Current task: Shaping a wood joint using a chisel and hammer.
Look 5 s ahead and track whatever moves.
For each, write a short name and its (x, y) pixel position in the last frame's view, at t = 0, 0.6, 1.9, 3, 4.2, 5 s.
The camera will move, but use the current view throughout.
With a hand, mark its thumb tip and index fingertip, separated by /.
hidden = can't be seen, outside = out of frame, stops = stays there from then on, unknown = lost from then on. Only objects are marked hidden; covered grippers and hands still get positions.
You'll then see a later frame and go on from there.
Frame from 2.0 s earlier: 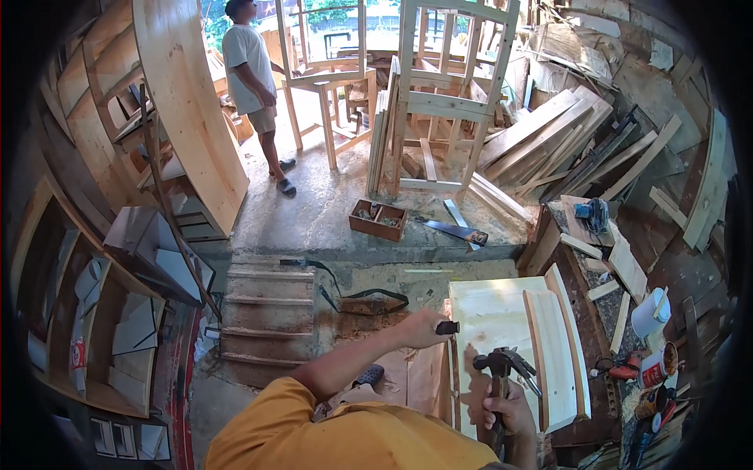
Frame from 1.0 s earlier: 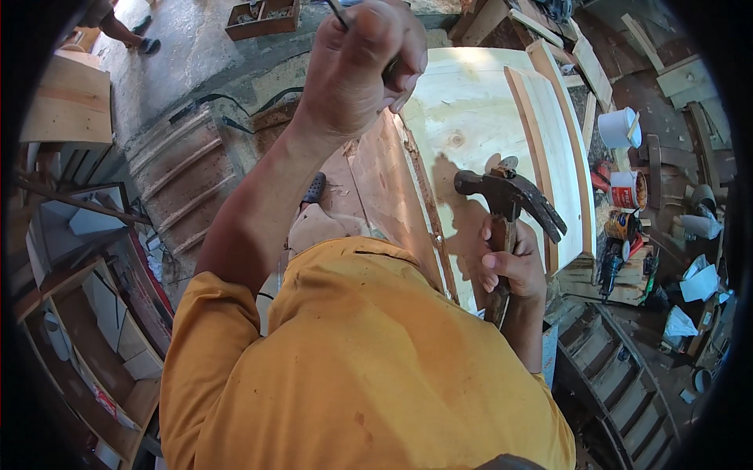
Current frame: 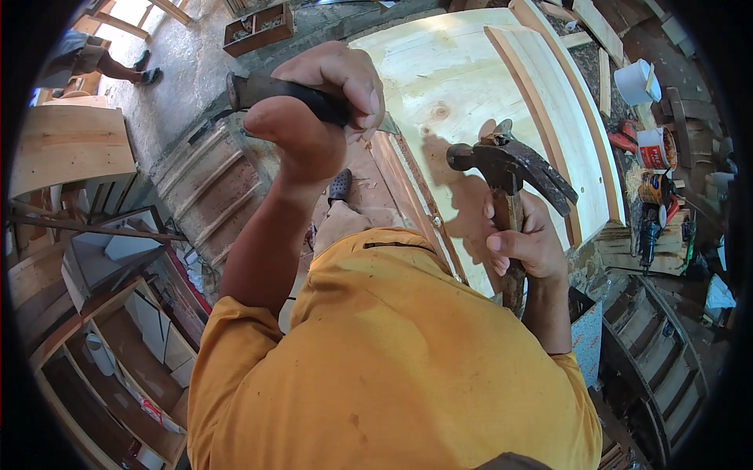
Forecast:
claw hammer with wooden handle: (507, 204) (508, 205) (535, 174) (657, 246) (685, 244) (614, 182)
flat steel chisel: (312, 103) (312, 108) (468, 187) (495, 152) (490, 138) (291, 86)
left hand: (209, 153)/(363, 109) (223, 167)/(365, 109) (518, 255)/(498, 218) (542, 187)/(506, 166) (536, 166)/(508, 151) (323, 77)/(350, 124)
right hand: (489, 241)/(489, 212) (490, 241)/(489, 212) (499, 230)/(496, 219) (589, 229)/(617, 196) (599, 205)/(623, 171) (568, 191)/(585, 157)

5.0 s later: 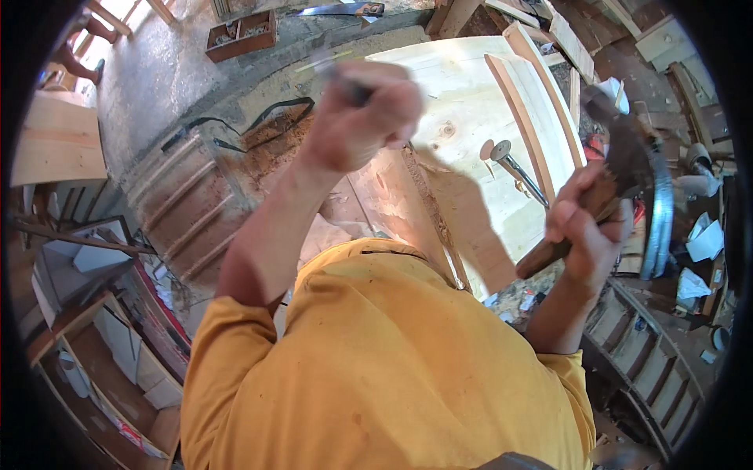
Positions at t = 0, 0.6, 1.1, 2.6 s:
claw hammer with wooden handle: (602, 194) (551, 219) (550, 217) (545, 200)
flat steel chisel: (356, 92) (363, 125) (349, 90) (371, 59)
left hand: (412, 92)/(397, 137) (394, 128)/(393, 152) (307, 48)/(362, 104) outside/(375, 17)
right hand: (566, 202)/(578, 175) (526, 239)/(532, 218) (526, 239)/(531, 215) (523, 226)/(526, 206)

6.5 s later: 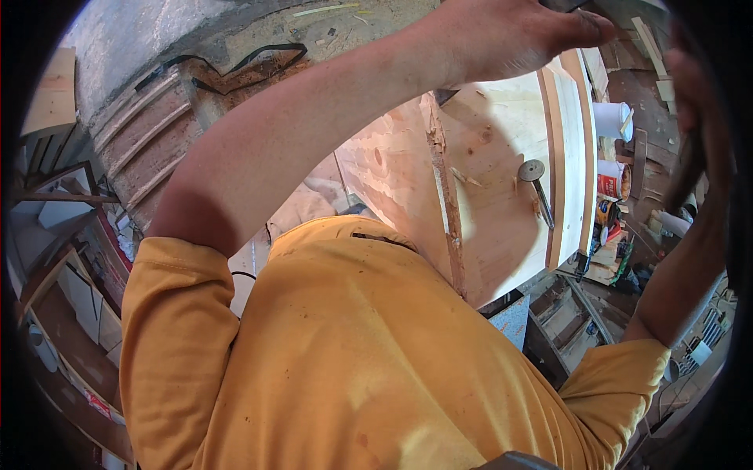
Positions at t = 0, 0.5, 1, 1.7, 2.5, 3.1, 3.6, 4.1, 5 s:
claw hammer with wooden handle: hidden (673, 52) (687, 154) (690, 139) (703, 178) (651, 82) (690, 100) (669, 129) (658, 128)
flat steel chisel: (494, 53) (475, 73) (479, 70) (469, 52) (493, 57) (517, 68) (504, 61) (526, 113) (502, 65)
left hand: (610, 28)/(576, 47) (591, 28)/(553, 53) (579, 40)/(555, 59) (568, 20)/(530, 56) (575, 29)/(527, 63) (611, 57)/(554, 78) (587, 62)/(565, 73) (556, 142)/(514, 132) (588, 40)/(541, 69)

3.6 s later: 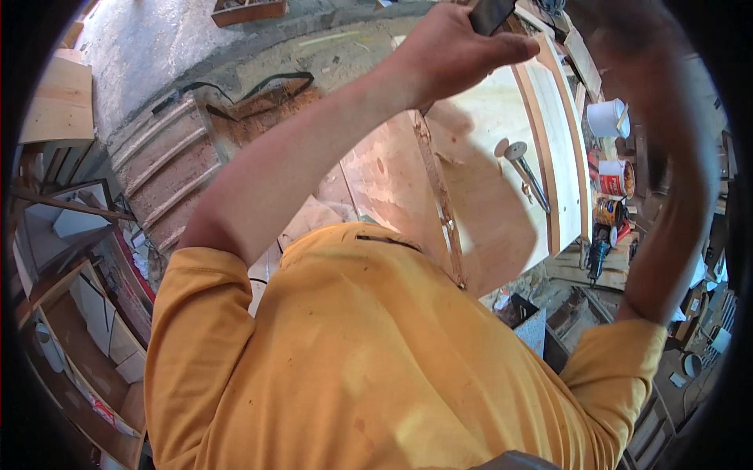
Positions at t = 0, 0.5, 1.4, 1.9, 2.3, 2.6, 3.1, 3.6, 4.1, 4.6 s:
claw hammer with wooden handle: (618, 29) (625, 79) (617, 83) (619, 70) (620, 61) (620, 51) (572, 62) (606, 154) (528, 214) (534, 218)
flat steel chisel: (465, 53) (488, 91) (457, 52) (475, 51) (489, 49) (486, 52) (484, 51) (458, 50) (468, 228) outside
left hand: (534, 37)/(519, 52) (519, 110)/(482, 109) (522, 15)/(492, 51) (549, 42)/(494, 68) (554, 50)/(491, 76) (552, 70)/(533, 80) (547, 81)/(517, 85) (510, 49)/(465, 84) (471, 237)/(476, 227) outside
right hand: (580, 24)/(569, 4) (582, 65)/(586, 31) (576, 73)/(574, 45) unknown

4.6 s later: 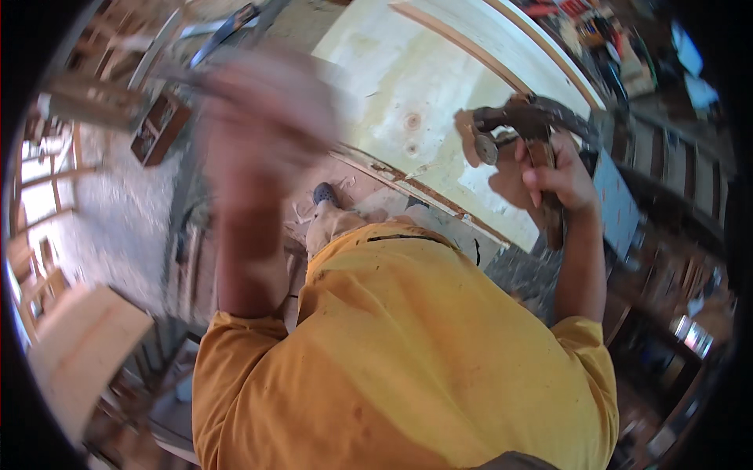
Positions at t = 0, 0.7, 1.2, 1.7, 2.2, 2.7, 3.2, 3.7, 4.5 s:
claw hammer with wooden handle: (538, 147) (532, 141) (547, 195) stops
flat steel chisel: (241, 103) (380, 227) (429, 303) (410, 269) (369, 247) (369, 247) (374, 238) (358, 220) (368, 230)
left hand: (172, 83)/(211, 133) (392, 229)/(416, 186) (434, 345)/(447, 335) (315, 188)/(359, 151) (398, 3)/(409, 21) (411, 13)/(412, 17) stops
right hand: (526, 177)/(521, 158) (519, 147)/(533, 145) (503, 298)/(463, 296) (441, 254)/(418, 244) (381, 212)/(369, 215) (372, 207)/(365, 222) (361, 188)/(358, 207) (365, 179)/(348, 199) (381, 176)/(367, 202)

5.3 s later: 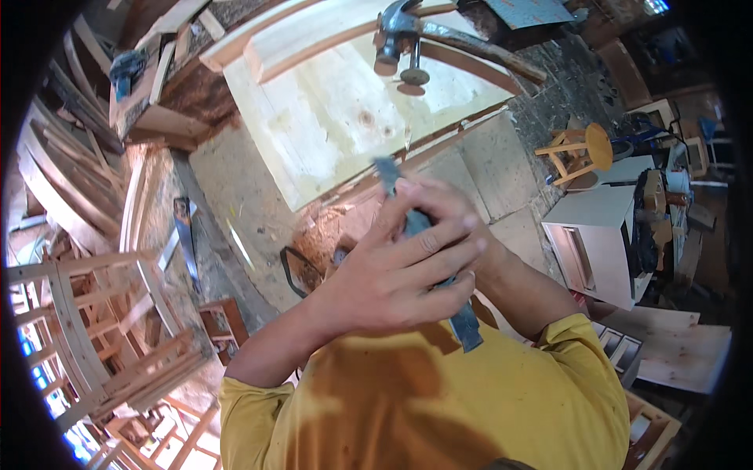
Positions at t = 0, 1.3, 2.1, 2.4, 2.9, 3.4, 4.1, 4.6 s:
claw hammer with wooden handle: (447, 38) (579, 240) (523, 341) (478, 328) (468, 333) (480, 336) (457, 291) (456, 289)
flat steel chisel: (426, 249) (486, 164) (453, 225) (444, 226) (443, 226) (436, 227) (426, 224) (421, 226)
left hand: (441, 279)/(462, 275) (539, 163)/(514, 176) (483, 269)/(455, 257) (474, 273)/(450, 262) (471, 268)/(449, 264) (469, 266)/(444, 265) (462, 262)/(437, 261) (451, 266)/(430, 259)
right hand: (414, 188)/(401, 204) (571, 235)/(578, 226) (546, 330)/(541, 333) (477, 311)/(479, 321) (472, 314)/(474, 318) (469, 311)/(472, 310) (477, 278)/(467, 280) (471, 273)/(471, 277)

